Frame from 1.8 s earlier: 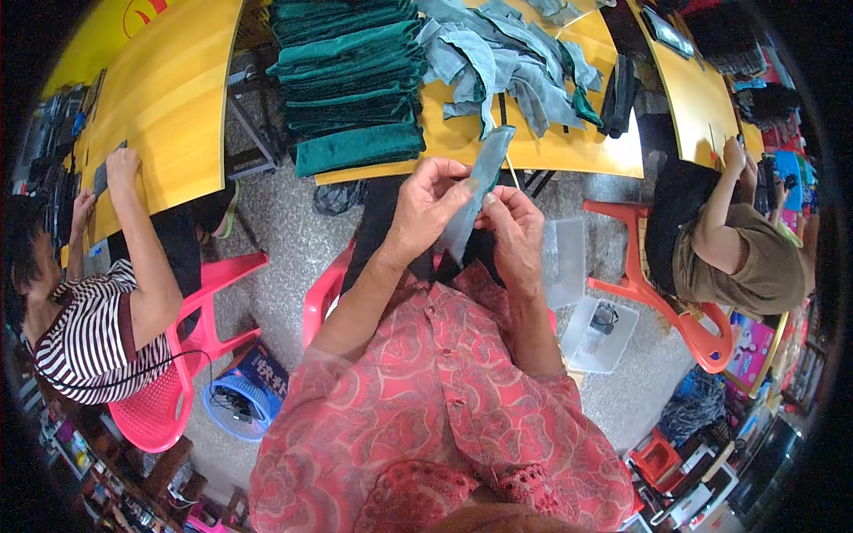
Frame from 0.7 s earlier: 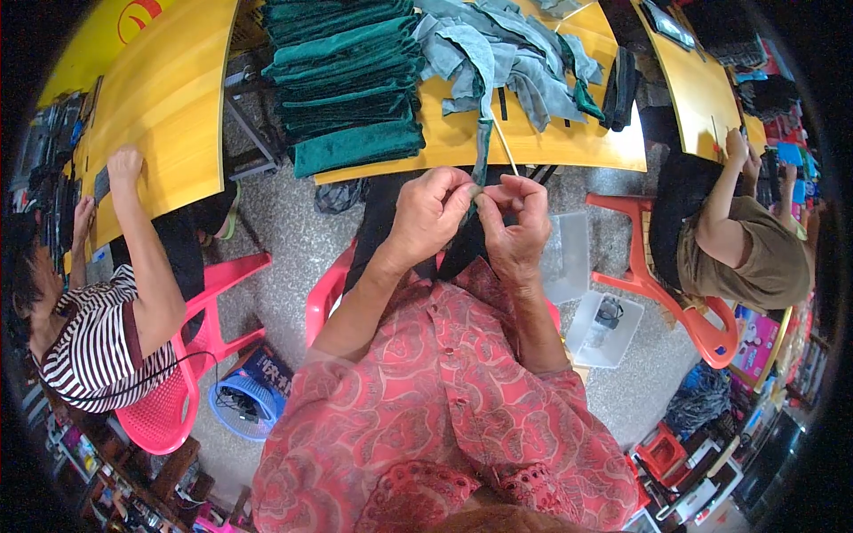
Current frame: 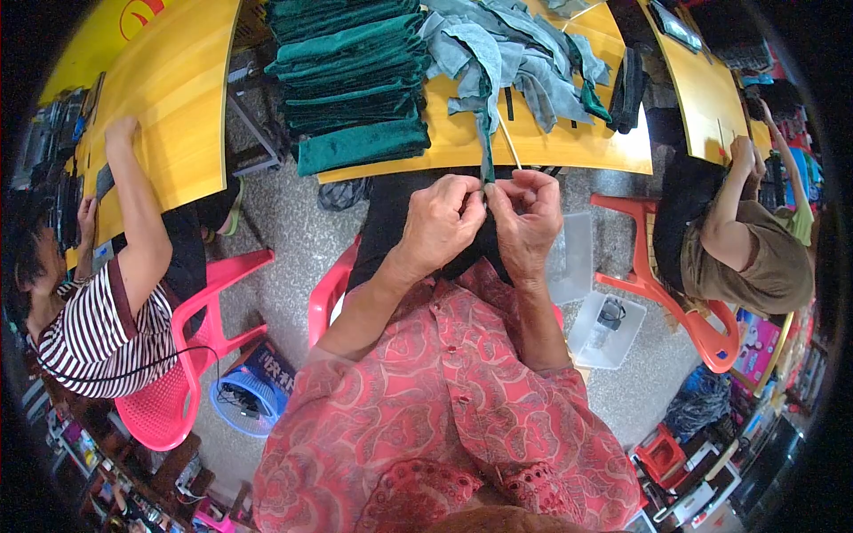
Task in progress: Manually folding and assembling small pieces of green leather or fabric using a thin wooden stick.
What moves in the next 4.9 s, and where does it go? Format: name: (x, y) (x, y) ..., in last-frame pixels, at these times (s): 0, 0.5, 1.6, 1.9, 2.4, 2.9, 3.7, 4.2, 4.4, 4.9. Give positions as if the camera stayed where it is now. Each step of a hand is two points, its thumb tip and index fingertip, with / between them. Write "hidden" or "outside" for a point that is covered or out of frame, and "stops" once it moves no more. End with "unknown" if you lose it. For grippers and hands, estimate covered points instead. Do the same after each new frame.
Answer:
green velvet fabric strip with grey-blue backing: (486, 176) (479, 193) (475, 168) (469, 174) (474, 177) (474, 177) (476, 168) (475, 182) (473, 185) (471, 174)
left hand: (478, 195)/(476, 186) (469, 198)/(470, 195) (462, 195)/(453, 194) (455, 195)/(453, 185) (457, 191)/(456, 182) (456, 193)/(457, 184) (450, 182)/(453, 172) (454, 185)/(460, 177) (454, 190)/(460, 183) (463, 188)/(460, 182)
right hand: (492, 188)/(517, 175) (494, 191)/(510, 174) (480, 200)/(500, 185) (475, 202)/(492, 186) (469, 200)/(486, 189) (470, 201)/(484, 201) (465, 199)/(479, 201) (492, 176)/(491, 168) (489, 178)/(488, 170) (478, 187)/(482, 183)

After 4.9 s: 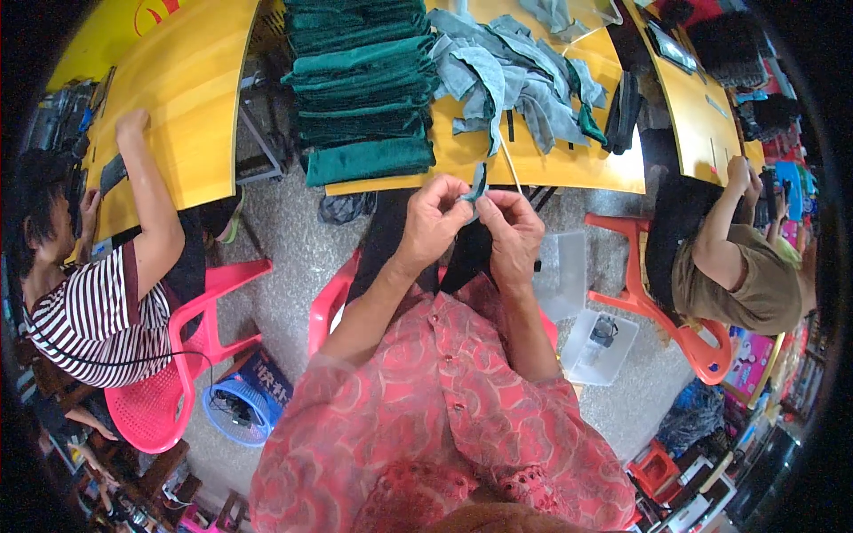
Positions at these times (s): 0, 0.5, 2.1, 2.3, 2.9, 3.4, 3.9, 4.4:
green velvet fabric strip with grey-blue backing: (476, 189) (486, 198) (473, 209) (469, 205) (465, 205) (465, 203) (468, 200) (477, 223)
left hand: (468, 203)/(465, 197) (467, 207)/(474, 190) (463, 209)/(464, 199) (461, 201)/(470, 190) (462, 200)/(465, 191) (459, 202)/(470, 187) (463, 201)/(463, 188) (474, 229)/(470, 216)
right hand: (483, 202)/(487, 199) (479, 213)/(485, 212) (480, 217)/(486, 215) (477, 217)/(480, 213) (482, 208)/(483, 202) (474, 211)/(474, 210) (473, 215)/(475, 208) (495, 220)/(486, 224)

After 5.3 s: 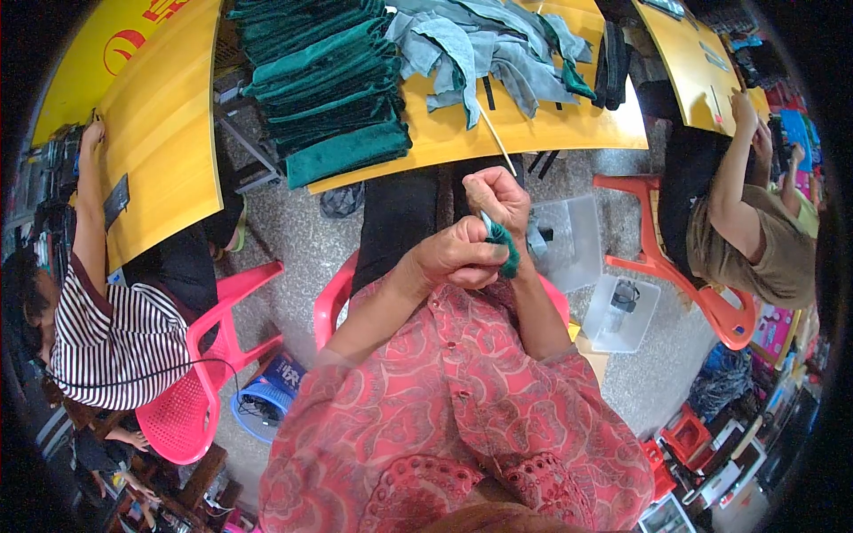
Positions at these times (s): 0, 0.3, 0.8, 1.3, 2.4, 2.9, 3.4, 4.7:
green velvet fabric strip with grey-blue backing: (501, 244) (487, 191) (480, 166) (470, 180) (494, 172) (485, 167) (505, 176) (471, 172)
left hand: (502, 243)/(488, 270) (458, 183)/(462, 219) (454, 163)/(479, 184) (447, 167)/(458, 187) (477, 178)/(496, 199) (465, 170)/(492, 184) (495, 192)/(510, 207) (457, 168)/(454, 155)
right hand: (469, 180)/(471, 184) (484, 160)/(469, 158) (486, 171)/(488, 163) (480, 182)/(482, 180) (517, 161)/(508, 162) (510, 158)/(498, 155) (527, 159)/(523, 161) (487, 178)/(491, 165)

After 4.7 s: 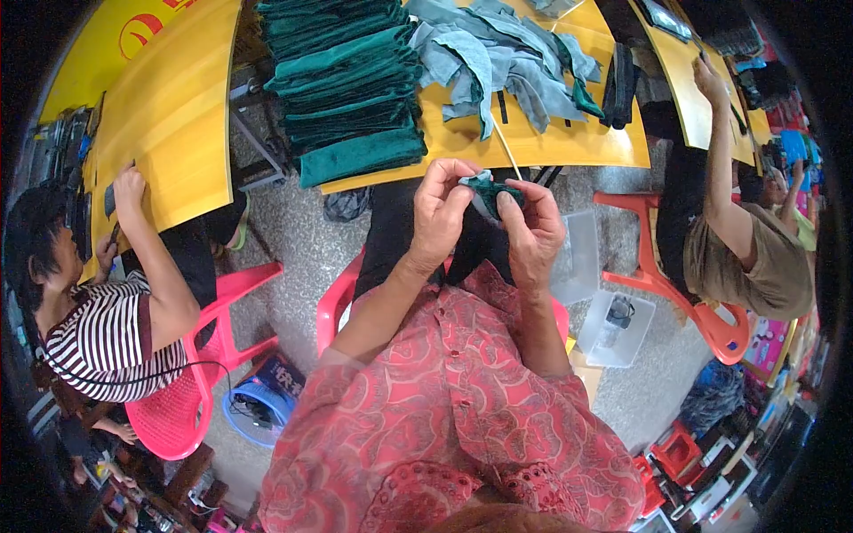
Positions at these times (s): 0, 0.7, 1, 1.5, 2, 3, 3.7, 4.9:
green velvet fabric strip with grey-blue backing: (486, 192) (486, 207) (502, 165) (461, 172) (441, 159) (505, 166) (491, 167) (508, 183)
left hand: (473, 186)/(471, 174) (484, 182)/(496, 183) (499, 189)/(504, 177) (483, 187)/(483, 170) (459, 175)/(459, 162) (479, 186)/(485, 169) (477, 178)/(478, 170) (489, 193)/(491, 187)
right hand: (502, 199)/(506, 186) (513, 190)/(512, 175) (534, 171)/(529, 169) (495, 188)/(498, 183) (467, 198)/(475, 184) (516, 173)/(512, 179) (495, 182)/(497, 188) (522, 177)/(516, 172)

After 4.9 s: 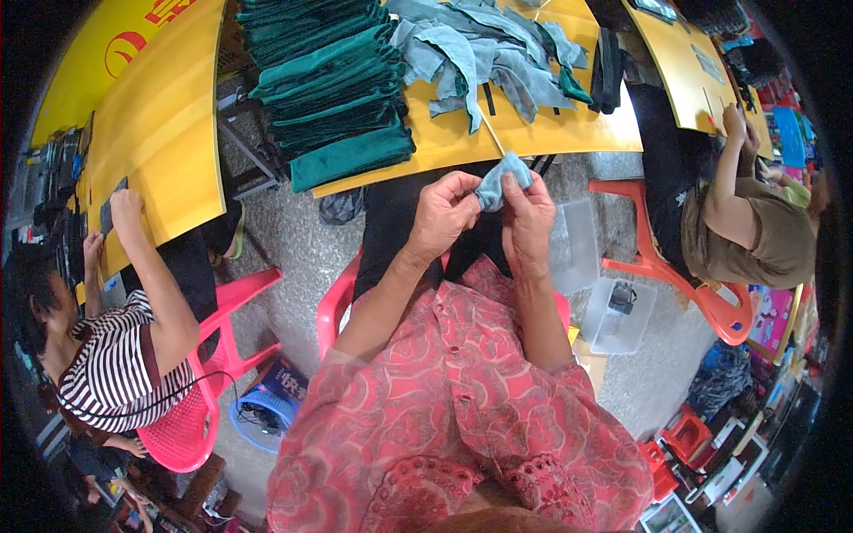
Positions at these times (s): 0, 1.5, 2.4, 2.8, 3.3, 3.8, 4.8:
green velvet fabric strip with grey-blue backing: (500, 183) (477, 167) (489, 170) (485, 167) (476, 170) stops
left hand: (481, 195)/(483, 188) (475, 175)/(466, 164) (481, 176)/(482, 158) (474, 174)/(472, 162) (467, 175)/(475, 157) (478, 175)/(478, 161) (479, 176)/(477, 163)
right hand: (514, 176)/(507, 171) (476, 206)/(484, 208) (497, 181)/(504, 180) (492, 183)/(498, 184) (476, 189)/(487, 188) (491, 177)/(502, 173) (492, 184)/(496, 178)

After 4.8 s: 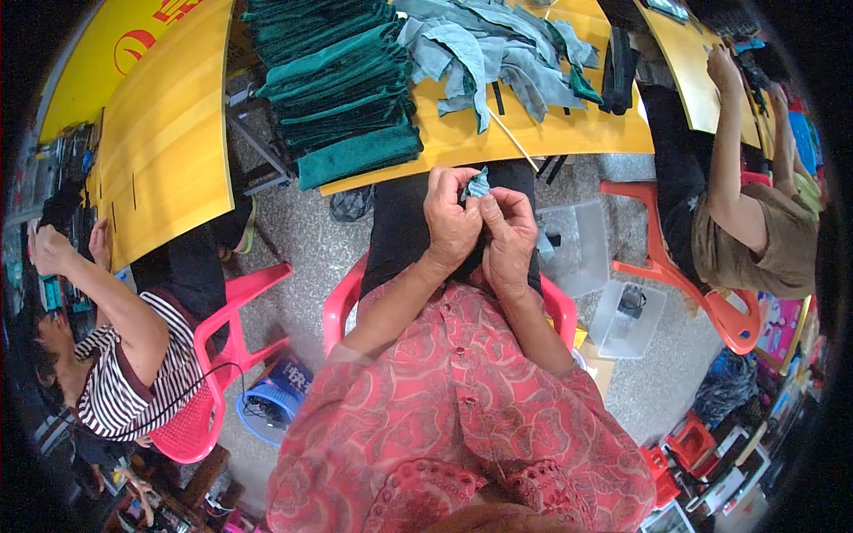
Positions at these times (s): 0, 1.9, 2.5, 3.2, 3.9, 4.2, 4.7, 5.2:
green velvet fabric strip with grey-blue backing: (477, 187) (508, 196) (543, 243) (514, 243) (504, 242) stops
left hand: (474, 189)/(473, 175) (508, 209)/(511, 208) (535, 276)/(542, 264) (494, 239)/(506, 246) (491, 242)/(492, 257) (488, 234)/(492, 256) stops
right hand: (488, 200)/(492, 192) (524, 184)/(521, 189) (535, 191)/(533, 189) (542, 244)/(553, 237) (512, 254)/(526, 248) stops

